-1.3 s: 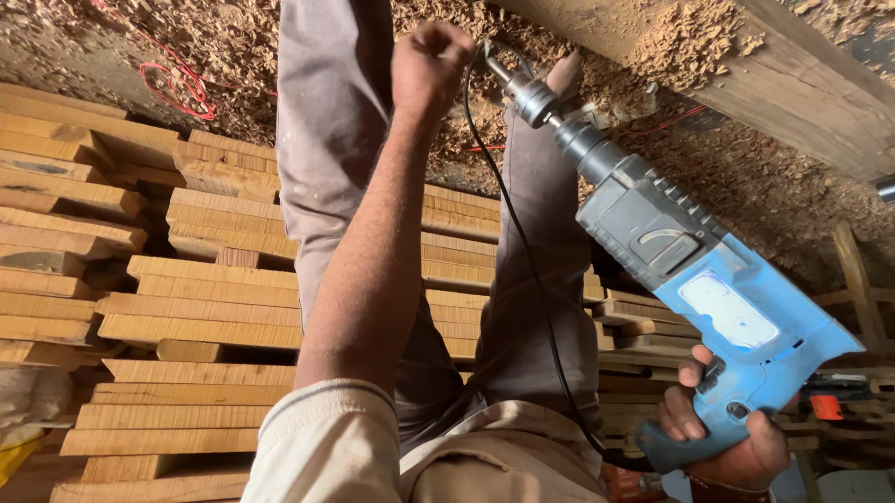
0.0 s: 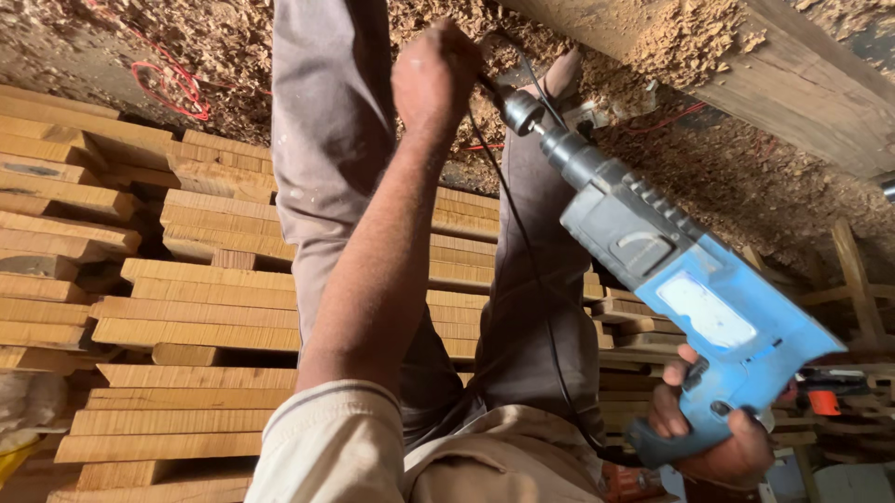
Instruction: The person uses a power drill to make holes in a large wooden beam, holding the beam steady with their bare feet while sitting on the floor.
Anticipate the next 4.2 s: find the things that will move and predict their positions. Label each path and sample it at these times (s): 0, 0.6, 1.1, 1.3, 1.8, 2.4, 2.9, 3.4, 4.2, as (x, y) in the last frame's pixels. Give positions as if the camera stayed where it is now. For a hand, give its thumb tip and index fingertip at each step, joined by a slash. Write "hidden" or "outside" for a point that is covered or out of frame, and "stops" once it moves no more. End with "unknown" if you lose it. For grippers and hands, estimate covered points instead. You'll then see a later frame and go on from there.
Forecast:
blue and grey power drill: (668, 265) (572, 184) (531, 177) (531, 172) (528, 163) (521, 153) (512, 132) (523, 154) (543, 140)
left hand: (476, 43)/(462, 50) (526, 106)/(536, 114) (527, 106)/(534, 102) (523, 102)/(532, 99) (518, 94)/(535, 102) (513, 84)/(529, 96) (496, 100)/(469, 68) (512, 210)/(456, 165) (534, 196)/(518, 150)
right hand: (739, 412)/(684, 360) (576, 346)/(590, 327) (544, 319)/(562, 284) (541, 315)/(560, 276) (540, 307)/(561, 267) (530, 298)/(558, 257) (469, 272)/(496, 251) (485, 260)/(502, 237) (483, 244)/(501, 218)

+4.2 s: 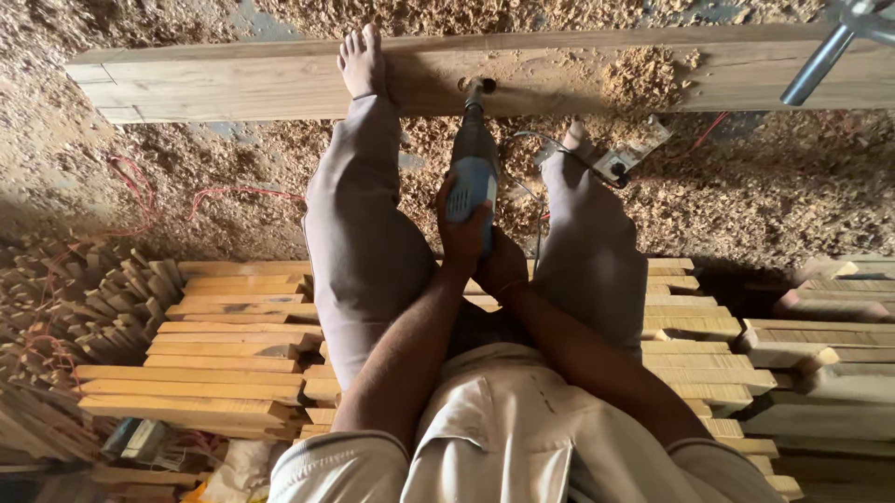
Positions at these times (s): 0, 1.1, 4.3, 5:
blue and grey power drill: (473, 168) (511, 185) (646, 341) (790, 461)
left hand: (484, 205)/(455, 178) (477, 253)/(458, 214) (390, 257)/(389, 243) (676, 390)/(719, 369)
right hand: (462, 251)/(477, 233) (525, 267)/(550, 260) (623, 367)/(617, 357) outside/(791, 489)

